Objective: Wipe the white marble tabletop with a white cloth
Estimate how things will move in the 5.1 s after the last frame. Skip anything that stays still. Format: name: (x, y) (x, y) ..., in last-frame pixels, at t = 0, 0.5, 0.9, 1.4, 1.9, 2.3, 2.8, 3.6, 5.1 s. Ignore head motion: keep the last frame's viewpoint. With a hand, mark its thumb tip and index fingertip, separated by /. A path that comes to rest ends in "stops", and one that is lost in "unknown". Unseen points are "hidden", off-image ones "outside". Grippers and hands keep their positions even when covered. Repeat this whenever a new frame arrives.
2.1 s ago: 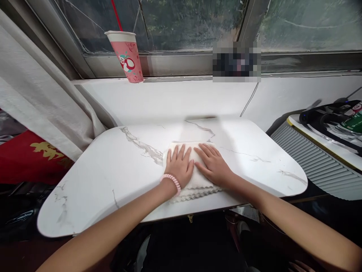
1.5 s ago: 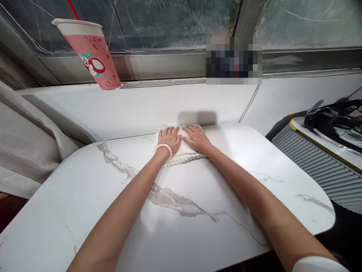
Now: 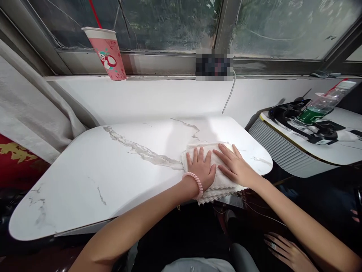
white cloth with scalloped edges: (215, 172) (216, 171) (221, 164) (211, 135) (209, 125) (214, 127) (238, 151) (243, 154) (208, 125)
left hand: (215, 163)/(210, 151) (216, 164)/(210, 150) (224, 158)/(217, 145) (213, 129)/(208, 122) (212, 118)/(208, 114) (219, 122)/(213, 116) (240, 146)/(232, 135) (245, 150)/(237, 138) (212, 120)/(209, 115)
right hand: (217, 166)/(212, 150) (214, 161)/(209, 148) (222, 154)/(216, 143) (211, 125)/(207, 122) (210, 115)/(207, 113) (217, 119)/(213, 116) (239, 143)/(232, 134) (243, 145)/(236, 136) (212, 119)/(208, 115)

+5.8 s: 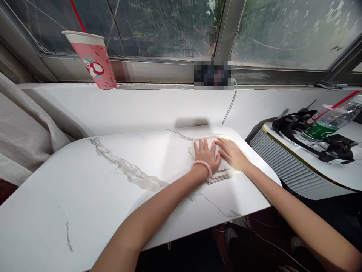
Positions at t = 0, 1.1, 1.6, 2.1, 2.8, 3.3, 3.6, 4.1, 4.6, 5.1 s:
white cloth with scalloped edges: (216, 159) (204, 203) (186, 159) (181, 141) (166, 140) (167, 164) (169, 216) (139, 225) (137, 185) (138, 148)
left hand: (219, 154)/(213, 143) (206, 194)/(201, 172) (188, 155)/(185, 143) (179, 135)/(179, 129) (163, 136)/(164, 129) (166, 158)/(167, 147) (169, 205)/(169, 181) (138, 215)/(145, 189) (135, 180)/(140, 164) (136, 143)/(141, 135)
right hand: (218, 151)/(213, 143) (206, 188)/(200, 171) (189, 150)/(186, 142) (182, 133)/(179, 128) (166, 133)/(165, 128) (168, 155)/(169, 145) (169, 202)/(168, 180) (141, 213)/(145, 186) (137, 178)/(141, 161) (137, 141)/(140, 136)

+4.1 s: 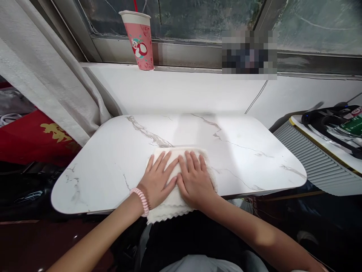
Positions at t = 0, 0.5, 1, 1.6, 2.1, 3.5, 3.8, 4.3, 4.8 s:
white cloth with scalloped edges: (178, 184) (170, 156) (167, 128) (160, 123) (151, 127) (124, 161) (133, 134) (124, 125) (119, 133)
left hand: (177, 176)/(179, 159) (169, 152)/(171, 140) (165, 123)/(169, 117) (158, 118)/(161, 113) (148, 120)/(151, 122) (122, 151)/(127, 144) (130, 127)/(135, 124) (121, 117)/(126, 115) (114, 126)/(120, 123)
right hand: (179, 175)/(180, 156) (172, 150)/(173, 138) (168, 121)/(169, 117) (160, 116)/(162, 113) (149, 123)/(151, 117) (119, 160)/(124, 144) (128, 132)/(131, 123) (119, 121)/(124, 115) (113, 132)/(118, 123)

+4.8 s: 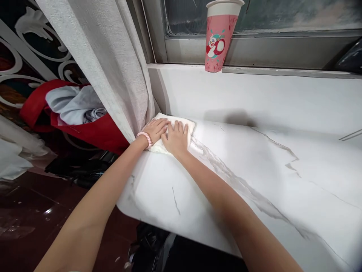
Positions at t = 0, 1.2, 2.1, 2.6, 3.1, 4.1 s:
white cloth with scalloped edges: (169, 134) (155, 171) (185, 127) (192, 135) (190, 174) (226, 170)
left hand: (166, 127)/(170, 124) (154, 161)/(160, 152) (184, 119)/(186, 117) (191, 127)/(193, 123) (189, 165)/(191, 155) (227, 159)/(225, 149)
right hand: (165, 133)/(169, 124) (153, 171)/(158, 155) (186, 123)/(186, 118) (192, 132)/(192, 125) (191, 174)/(192, 159) (232, 168)/(226, 153)

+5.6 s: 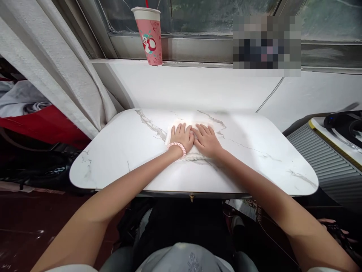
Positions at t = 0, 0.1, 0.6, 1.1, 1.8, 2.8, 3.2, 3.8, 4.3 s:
white cloth with scalloped edges: (192, 142) (193, 149) (205, 169) (220, 151) (221, 122) (256, 171) (274, 176) (255, 133) (252, 124)
left hand: (191, 133)/(191, 127) (192, 140)/(191, 132) (207, 161)/(202, 148) (221, 142)/(216, 133) (221, 114)/(218, 110) (260, 167)/(247, 148) (283, 176)/(269, 154) (261, 129)/(253, 120) (258, 119)/(252, 112)
right hand: (194, 138)/(191, 129) (195, 145)/(192, 134) (208, 170)/(203, 153) (222, 148)/(217, 136) (222, 118)/(218, 112) (259, 167)/(250, 154) (282, 168)/(272, 153) (259, 125)/(254, 119) (257, 116)/(253, 110)

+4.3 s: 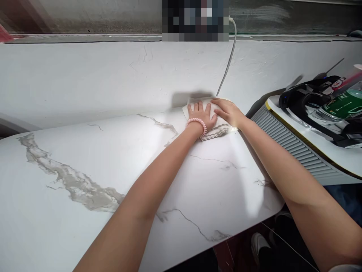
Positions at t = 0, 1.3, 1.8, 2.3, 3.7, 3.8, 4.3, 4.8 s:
white cloth with scalloped edges: (210, 119) (220, 200) (190, 137) (184, 122) (162, 212) (156, 224) (128, 195) (128, 141)
left hand: (216, 114)/(208, 104) (227, 199)/(216, 167) (191, 129)/(187, 118) (183, 112)/(182, 107) (163, 206)/(161, 176) (157, 212)/(156, 180) (123, 185)/(127, 163) unknown
right hand: (213, 110)/(209, 102) (222, 189)/(214, 165) (191, 129)/(189, 119) (185, 113)/(183, 105) (163, 207)/(159, 178) (157, 214)/(152, 184) (123, 187)/(124, 165) (126, 134)/(126, 124)

